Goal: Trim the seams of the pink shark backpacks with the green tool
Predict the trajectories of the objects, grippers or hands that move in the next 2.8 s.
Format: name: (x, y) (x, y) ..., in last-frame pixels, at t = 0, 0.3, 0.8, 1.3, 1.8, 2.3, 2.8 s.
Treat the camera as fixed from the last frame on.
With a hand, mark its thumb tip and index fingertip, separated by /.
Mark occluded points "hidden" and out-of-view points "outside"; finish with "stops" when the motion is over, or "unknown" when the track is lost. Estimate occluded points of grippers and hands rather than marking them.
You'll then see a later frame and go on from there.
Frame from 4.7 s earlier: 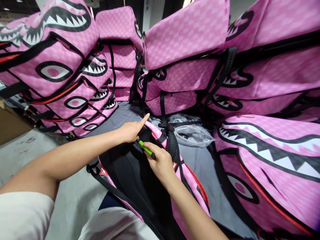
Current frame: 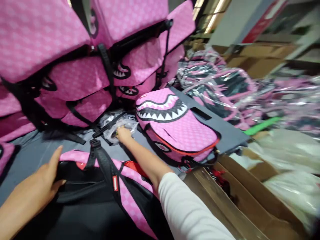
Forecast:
green pen-shaped tool: hidden hidden (145, 149) (121, 187) (102, 215) (80, 192) (76, 195)
pink shark backpack: hidden (99, 193) (96, 213) outside outside outside outside
small black and pink card: hidden hidden (128, 136) (89, 191) (67, 215) hidden hidden
right hand: (117, 135)/(119, 131) (117, 135)/(119, 131) (130, 133)/(129, 134) (106, 187)/(104, 193) (101, 207)/(84, 216) (84, 192)/(80, 195) (77, 192)/(73, 193)

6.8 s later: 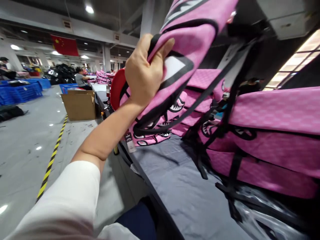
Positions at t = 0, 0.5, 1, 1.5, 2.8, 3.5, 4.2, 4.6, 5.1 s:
pink shark backpack: (175, 67) (189, 144) (193, 218) (186, 207) (194, 209) (192, 202) (190, 203) stops
left hand: (178, 36)/(165, 55) (140, 75)/(150, 105) (153, 175)/(151, 176) outside/(189, 227) (234, 239)/(238, 226) (233, 239)/(231, 227) (231, 238)/(229, 225) (231, 238)/(229, 225) (230, 234)/(228, 224)

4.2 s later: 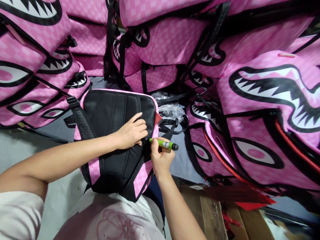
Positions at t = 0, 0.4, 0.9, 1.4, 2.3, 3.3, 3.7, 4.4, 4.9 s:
green pen-shaped tool: (163, 144) (163, 142) (161, 142) (163, 142) (160, 143) (163, 113) (173, 118) (209, 188) (149, 159)
pink shark backpack: (118, 143) (118, 143) (116, 144) (116, 143) (116, 144) (118, 139) (118, 144) (140, 204) (141, 191)
left hand: (145, 142)/(142, 135) (145, 142)/(142, 135) (144, 141)/(141, 136) (144, 141)/(141, 136) (144, 141)/(141, 136) (145, 140)/(142, 135) (140, 140)/(140, 132) (152, 163)/(140, 153) (132, 139)/(139, 131)
right hand: (155, 139)/(154, 141) (154, 138)/(153, 140) (154, 138)/(153, 140) (153, 139)/(153, 140) (152, 139)/(151, 141) (164, 115)/(168, 113) (174, 121)/(173, 113) (205, 184)/(196, 167) (155, 162)/(143, 144)

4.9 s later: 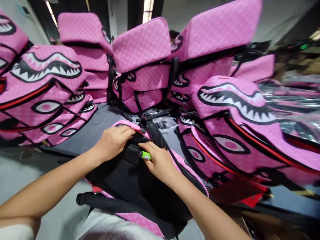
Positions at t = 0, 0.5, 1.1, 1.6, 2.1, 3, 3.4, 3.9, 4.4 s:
green pen-shaped tool: (145, 155) (147, 169) (146, 164) (146, 164) (145, 163) (153, 149) (151, 149) stops
pink shark backpack: (140, 179) (141, 176) (141, 174) (139, 172) (138, 173) (139, 169) stops
left hand: (130, 139)/(134, 134) (141, 142)/(147, 124) (140, 143)/(149, 122) (140, 142)/(147, 123) (143, 144)/(149, 121) (142, 142)/(147, 122) (142, 141)/(146, 123) stops
right hand: (149, 158)/(139, 145) (154, 171)/(140, 156) (155, 162)/(142, 151) (154, 159)/(144, 154) (153, 158)/(145, 153) (145, 151)/(144, 146) (147, 150)/(144, 147) stops

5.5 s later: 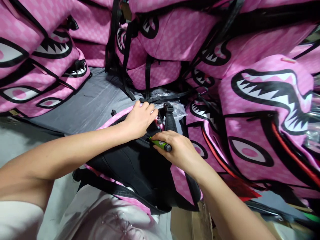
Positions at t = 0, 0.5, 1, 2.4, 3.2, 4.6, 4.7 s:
green pen-shaped tool: (159, 143) (157, 144) (157, 149) (158, 145) (145, 135) (141, 132) (142, 133)
pink shark backpack: (140, 163) (139, 164) (142, 172) (145, 175) (145, 169) (145, 164) (144, 162)
left hand: (147, 126)/(156, 110) (147, 129)/(156, 109) (129, 135)/(155, 105) (130, 125)/(144, 100) (130, 122)/(143, 100) stops
right hand: (154, 144)/(149, 141) (153, 144)/(149, 140) (152, 148)/(149, 144) (154, 145)/(151, 141) (141, 134)/(138, 129) (139, 133)/(135, 127) (138, 133)/(135, 127)

